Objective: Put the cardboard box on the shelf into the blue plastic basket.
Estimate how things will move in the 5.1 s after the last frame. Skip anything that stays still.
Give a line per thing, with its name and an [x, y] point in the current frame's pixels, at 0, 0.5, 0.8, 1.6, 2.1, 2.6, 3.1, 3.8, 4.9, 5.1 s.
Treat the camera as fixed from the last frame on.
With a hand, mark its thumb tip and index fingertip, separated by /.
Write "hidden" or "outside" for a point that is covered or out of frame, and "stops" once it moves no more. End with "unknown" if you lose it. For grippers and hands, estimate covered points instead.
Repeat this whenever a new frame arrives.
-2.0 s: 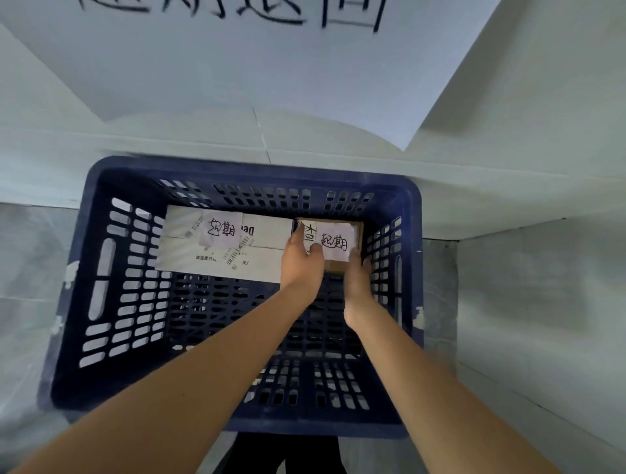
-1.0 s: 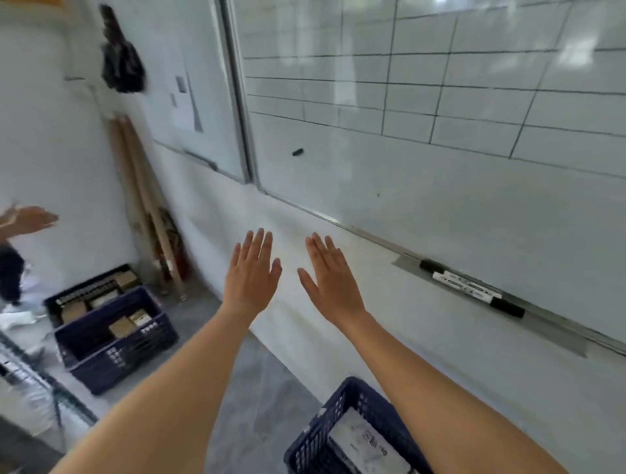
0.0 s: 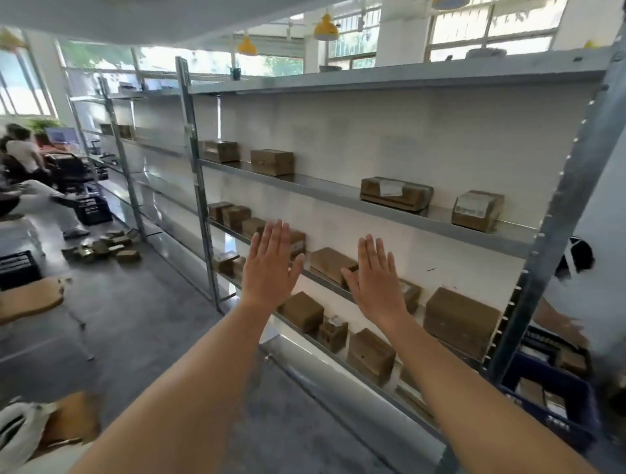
left hand: [301, 254]/[284, 223] [259, 209]/[244, 187] [239, 192]/[225, 172] [222, 174]/[211, 158] [201, 166]/[192, 153] [203, 158]/[196, 148] [219, 143]/[220, 142] [249, 143]/[261, 152] [254, 147]/[264, 153] [245, 141]/[253, 143]
right hand: [345, 266]/[364, 237] [282, 214]/[292, 193] [256, 201]/[265, 183] [239, 178]/[246, 165] [220, 170]/[227, 159] [218, 157]/[227, 148] [225, 134]/[233, 128] [282, 151]/[287, 159] [275, 150]/[280, 156] [275, 139]/[287, 143]

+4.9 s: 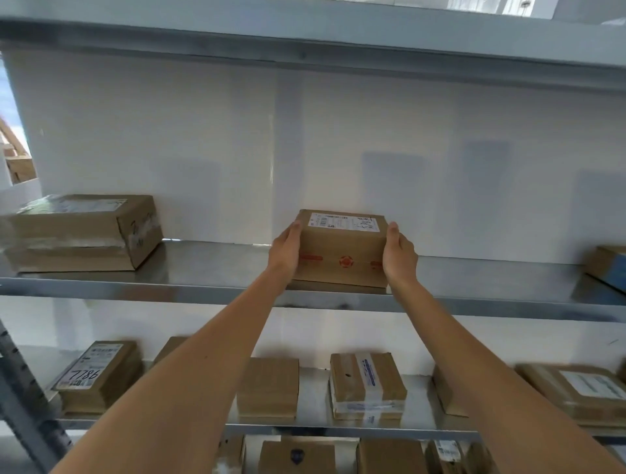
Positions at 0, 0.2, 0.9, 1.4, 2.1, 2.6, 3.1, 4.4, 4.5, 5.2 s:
large cardboard box with clear tape: [83, 233] [83, 233] [83, 233] [75, 221] [83, 233] [53, 255] stops
cardboard box with white handwritten note and barcode: [170, 350] [170, 350] [170, 350] [170, 350] [170, 350] [170, 350] [170, 350] [170, 350] [170, 350] [170, 366]
left hand: [298, 216]/[309, 225] [269, 205]/[274, 203] outside outside/[17, 213] outside/[25, 218] [0, 335]/[11, 323] [61, 352]/[73, 351] [61, 368]/[82, 374] [61, 351]/[75, 347] [134, 356]/[143, 355]
right hand: [397, 223]/[378, 231] [409, 199]/[414, 200] [136, 214]/[160, 218] [122, 220]/[135, 221] [137, 222]/[155, 225] [114, 302]/[129, 291] [111, 361]/[104, 368] [115, 378]/[119, 377] [115, 368]/[131, 364] [153, 362]/[195, 347]

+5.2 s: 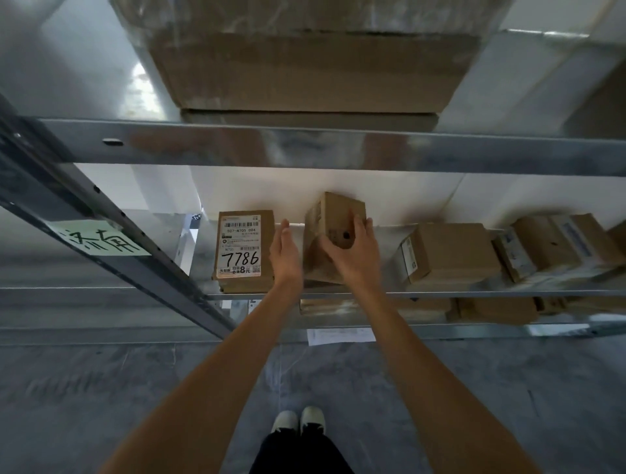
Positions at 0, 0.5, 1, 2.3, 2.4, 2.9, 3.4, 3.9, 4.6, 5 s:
cardboard box with white handwritten note and barcode: [333, 237] [338, 233] [340, 226] [343, 221] [344, 222] [404, 253] [567, 356] outside outside outside
left hand: [288, 228]/[287, 223] [304, 228]/[320, 231] [306, 225]/[323, 229] [298, 217]/[301, 207] [297, 217]/[301, 205] [356, 242]/[357, 227] [523, 326]/[525, 313] outside outside outside
right hand: [317, 236]/[355, 212] [360, 228]/[361, 222] [373, 233]/[373, 222] [378, 229]/[370, 221] [377, 232]/[369, 224] [443, 276]/[436, 260] [616, 405]/[600, 382] outside outside outside

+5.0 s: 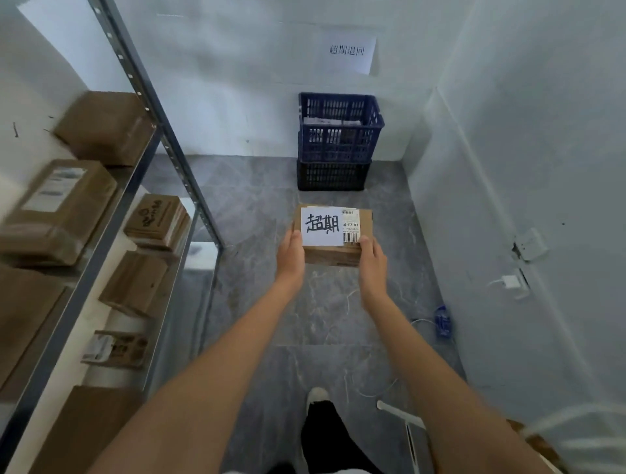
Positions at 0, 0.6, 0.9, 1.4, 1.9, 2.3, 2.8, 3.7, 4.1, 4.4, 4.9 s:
cardboard box with white handwritten note and barcode: [334, 234] [343, 151] [353, 123] [363, 89] [366, 70] [368, 83] [359, 118] [354, 128] [351, 123] [351, 123] hidden
left hand: [296, 233]/[308, 226] [314, 150]/[318, 150] [330, 121]/[333, 121] [342, 88]/[343, 90] [350, 69]/[350, 70] [354, 80]/[353, 82] [349, 115]/[349, 117] [341, 124]/[338, 126] [342, 56]/[333, 53] [322, 14]/[309, 5] [276, 6]/outside
right hand: [362, 239]/[352, 234] [365, 155]/[360, 156] [374, 128]/[370, 130] [379, 91]/[375, 94] [380, 72]/[382, 77] [379, 85]/[377, 88] [368, 120]/[367, 122] [364, 124]/[365, 130] [352, 59]/[354, 59] [328, 19]/[326, 13] [277, 20]/[260, 6]

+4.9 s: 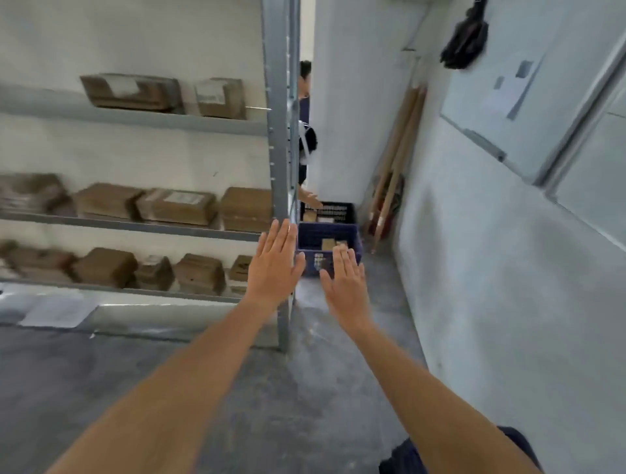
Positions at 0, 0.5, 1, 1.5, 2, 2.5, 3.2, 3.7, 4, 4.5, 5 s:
left hand: [302, 251]/[291, 222] [14, 247]/outside outside outside outside outside outside outside outside outside outside
right hand: [323, 269]/[338, 246] [80, 259]/[97, 232] outside outside outside outside outside outside outside outside outside

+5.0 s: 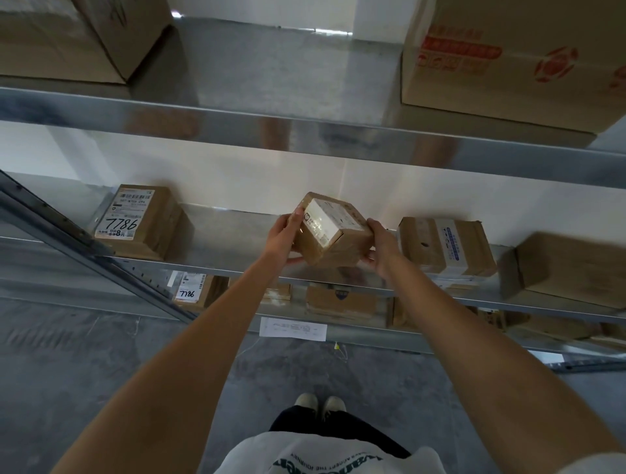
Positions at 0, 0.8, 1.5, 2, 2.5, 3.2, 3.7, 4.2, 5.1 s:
small cardboard box with handwritten number: [332, 231] [306, 242] stops
cardboard box with blue-and-white tape: [446, 251] [446, 251] [444, 250] [446, 254] [444, 248] [434, 255] stops
left hand: [301, 211]/[300, 216] [362, 196]/[360, 180] [400, 241]/[401, 247] [394, 240]/[396, 246] [400, 235]/[405, 247] [400, 240]/[384, 231] [567, 260]/[542, 245] [541, 272]/[525, 269] [539, 248]/[539, 252]
right hand: [367, 220]/[359, 227] [458, 214]/[460, 209] [499, 240]/[482, 248] [508, 239]/[482, 252] [497, 241]/[480, 254] [492, 256]/[489, 253] outside [618, 274]/[622, 266] outside

